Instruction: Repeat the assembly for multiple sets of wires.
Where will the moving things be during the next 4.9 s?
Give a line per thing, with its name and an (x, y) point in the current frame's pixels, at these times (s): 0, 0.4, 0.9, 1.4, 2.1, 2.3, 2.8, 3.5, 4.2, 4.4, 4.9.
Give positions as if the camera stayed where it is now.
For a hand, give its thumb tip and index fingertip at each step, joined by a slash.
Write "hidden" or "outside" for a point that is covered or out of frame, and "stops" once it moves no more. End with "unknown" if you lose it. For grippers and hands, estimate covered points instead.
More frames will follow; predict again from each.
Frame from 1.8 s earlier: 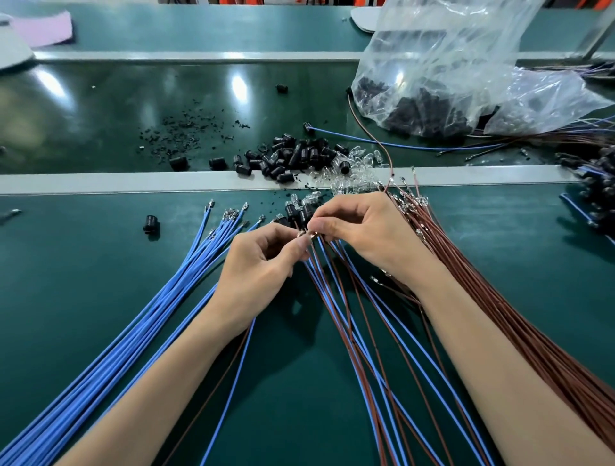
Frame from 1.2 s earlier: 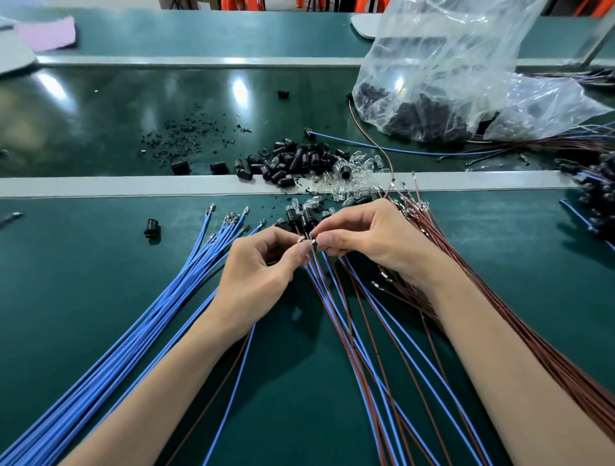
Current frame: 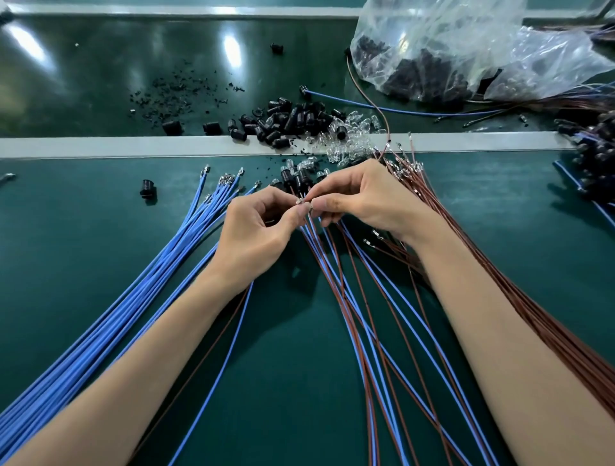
black plastic socket: hidden hidden hidden hidden (285, 215) (284, 219) (280, 225) (275, 230) (279, 226) (297, 214) (313, 202)
blue wire with metal terminal: (234, 341) (232, 348) (234, 347) (234, 347) (221, 349) (206, 341) (196, 344) (183, 348) (188, 342) (193, 336) (202, 333)
brown wire with metal terminal: (210, 348) (212, 353) (217, 347) (217, 347) (212, 353) (222, 343) (218, 346) (203, 348) (200, 341) (203, 338) (207, 336)
left hand: (310, 205)/(308, 212) (309, 204)/(306, 209) (307, 201)/(304, 208) (303, 195)/(302, 201) (294, 191)/(299, 194) (290, 189)/(301, 198) (292, 194)/(301, 207) (295, 199)/(298, 214) (297, 192)/(307, 206) (287, 189)/(307, 206) (315, 207)/(316, 227)
right hand: (313, 206)/(305, 202) (313, 204)/(304, 199) (311, 201)/(302, 198) (305, 199)/(301, 179) (307, 198)/(303, 176) (302, 202)/(299, 178) (300, 198)/(300, 172) (299, 208)/(295, 180) (301, 204)/(294, 177) (319, 194)/(313, 168) (335, 186)/(329, 158)

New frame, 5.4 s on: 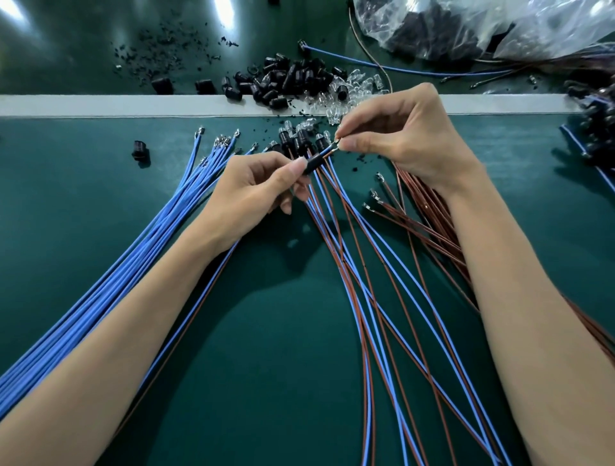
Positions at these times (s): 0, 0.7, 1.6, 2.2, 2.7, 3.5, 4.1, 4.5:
blue wire with metal terminal: (204, 292) (201, 293) (211, 290) (364, 308) hidden hidden hidden hidden
brown wire with metal terminal: (206, 297) (201, 299) (208, 297) (359, 308) hidden hidden hidden hidden
black plastic socket: hidden hidden hidden hidden hidden (287, 164) (296, 165) (299, 176)
left hand: (302, 159)/(309, 182) (306, 162)/(308, 189) (306, 165)/(304, 193) (316, 180)/(314, 196) (307, 174)/(312, 190) (291, 174)/(281, 179) (306, 174)/(295, 156) (310, 185)/(325, 179)
right hand: (339, 148)/(334, 119) (317, 165)/(305, 138) (319, 158)/(311, 144) (317, 105)/(314, 100) (279, 102)/(274, 93) (371, 127)/(388, 113) (394, 128)/(404, 115) (295, 99)/(283, 94)

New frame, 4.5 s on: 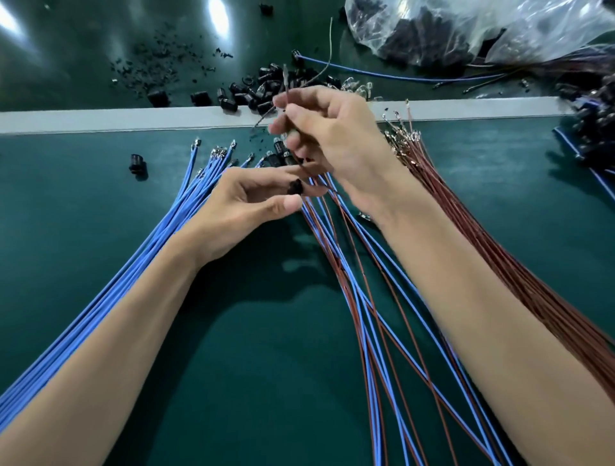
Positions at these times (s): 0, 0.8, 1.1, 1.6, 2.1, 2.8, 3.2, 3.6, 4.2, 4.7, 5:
black plastic socket: (295, 187) (297, 182) (296, 181) (215, 127) (282, 157) (268, 149) (271, 150) (281, 158) (284, 163) stops
brown wire with metal terminal: (298, 149) (286, 86) (299, 144) (263, 163) (315, 105) (340, 90) (342, 98) (333, 102) (326, 106) (321, 106) (304, 126)
left hand: (306, 197)/(321, 190) (304, 192)/(312, 164) (304, 193)/(320, 187) (226, 129)/(239, 132) (282, 162)/(296, 157) (273, 151)/(278, 138) (271, 159)/(263, 148) (284, 168)/(267, 158) (290, 173)/(284, 158) (292, 169)/(286, 161) (293, 168)/(288, 166)
right hand: (289, 112)/(277, 108) (281, 97)/(277, 79) (310, 87)/(313, 65) (275, 199)/(288, 210) (322, 86)/(313, 97) (305, 120)/(311, 122) (306, 122)/(315, 121) (299, 117)/(308, 118) (284, 143)/(293, 144) (301, 107)/(302, 130) (302, 96)/(303, 120)

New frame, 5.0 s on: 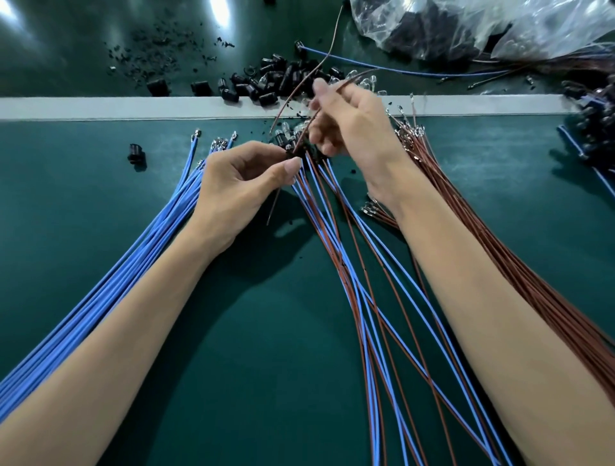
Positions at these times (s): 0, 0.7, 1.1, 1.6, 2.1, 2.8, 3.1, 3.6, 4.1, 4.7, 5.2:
brown wire with metal terminal: (312, 118) (293, 172) (283, 208) (276, 264) (248, 259) (255, 261) (266, 263) (268, 261) (267, 258) (268, 259) (256, 268)
blue wire with metal terminal: hidden hidden hidden hidden hidden (264, 133) (291, 141) (296, 112) (321, 119) (355, 86) (371, 66)
left hand: (300, 161)/(295, 159) (304, 166)/(299, 166) (307, 169)/(300, 168) (308, 167)/(303, 167) (245, 141)/(249, 154) (256, 146)/(259, 151) (287, 161)/(287, 176) (288, 154)/(288, 170) (283, 156)/(287, 168) (289, 154)/(288, 165) (298, 159)/(287, 158)
right hand: (310, 87)/(310, 111) (310, 99)/(311, 122) (314, 100)/(316, 120) (286, 138)/(288, 153) (239, 192)/(238, 180) (295, 115)/(288, 111) (328, 99)/(332, 96) (291, 136)/(275, 139) (353, 87)/(348, 98) (295, 125)/(294, 129) (321, 98)/(317, 113)

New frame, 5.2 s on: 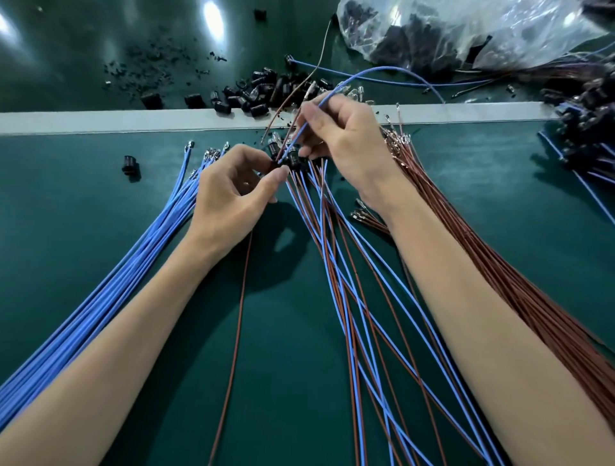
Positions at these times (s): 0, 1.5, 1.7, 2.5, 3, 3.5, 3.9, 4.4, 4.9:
black plastic socket: (277, 168) (275, 166) (275, 165) (279, 172) (284, 178) (284, 176) (287, 178) (282, 176) (278, 173)
brown wire with metal terminal: (245, 274) (236, 275) (235, 270) (233, 276) (231, 284) (229, 284) (228, 284) (219, 290) (214, 286)
blue wire with metal terminal: (351, 79) (341, 94) (334, 106) (319, 126) (311, 132) (310, 137) (303, 163) (297, 166) (292, 165)
left hand: (285, 167)/(274, 167) (284, 168)/(276, 166) (277, 164)/(277, 165) (287, 170)/(281, 174) (296, 180)/(281, 186) (295, 177)/(281, 183) (296, 183)/(284, 184) (289, 179)/(282, 178) (284, 174)/(280, 171)
right hand: (305, 110)/(301, 123) (290, 132)/(289, 132) (279, 148)/(279, 146) (310, 106)/(309, 136) (304, 125)/(296, 114) (313, 104)/(297, 133) (316, 105)/(300, 130) (336, 98)/(315, 131) (316, 108)/(300, 140)

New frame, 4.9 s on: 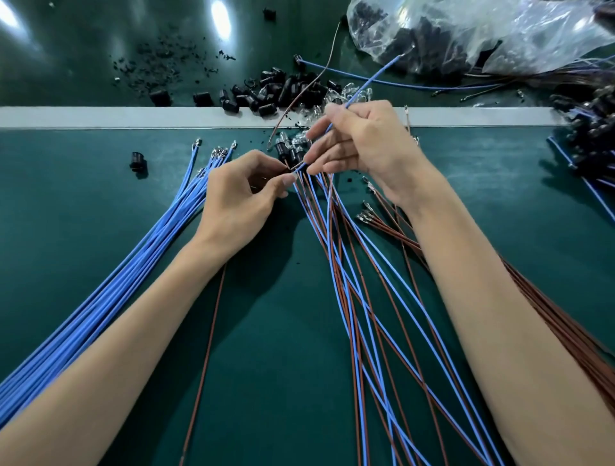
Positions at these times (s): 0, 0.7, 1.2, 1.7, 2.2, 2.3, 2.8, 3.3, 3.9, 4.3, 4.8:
brown wire with metal terminal: (221, 285) (216, 285) (208, 286) (198, 287) (196, 289) (195, 289) (187, 306) (173, 320) (158, 361) (152, 380) (153, 375)
blue wire with metal terminal: (302, 165) (298, 160) (299, 161) (292, 155) (293, 158) (292, 157) (295, 163) hidden hidden hidden hidden
small clear bulb: hidden hidden hidden hidden hidden hidden hidden hidden hidden (328, 119) (317, 137)
left hand: (293, 175)/(289, 171) (291, 167)/(292, 166) (289, 166)/(291, 165) (283, 163)/(284, 160) (286, 164)/(284, 160) (286, 163)/(284, 160) (291, 167)/(287, 159) (290, 167)/(289, 173) (287, 175)/(284, 181) (303, 181)/(294, 187) (301, 182)/(294, 186)
right hand: (328, 109)/(311, 141) (340, 92)/(313, 100) (324, 116)/(305, 108) (343, 89)/(315, 104) (334, 107)/(314, 128) (338, 117)/(323, 118) (300, 156)/(296, 159) (294, 161)/(292, 170) (324, 128)/(319, 110) (340, 116)/(327, 110) (317, 133)/(315, 149)

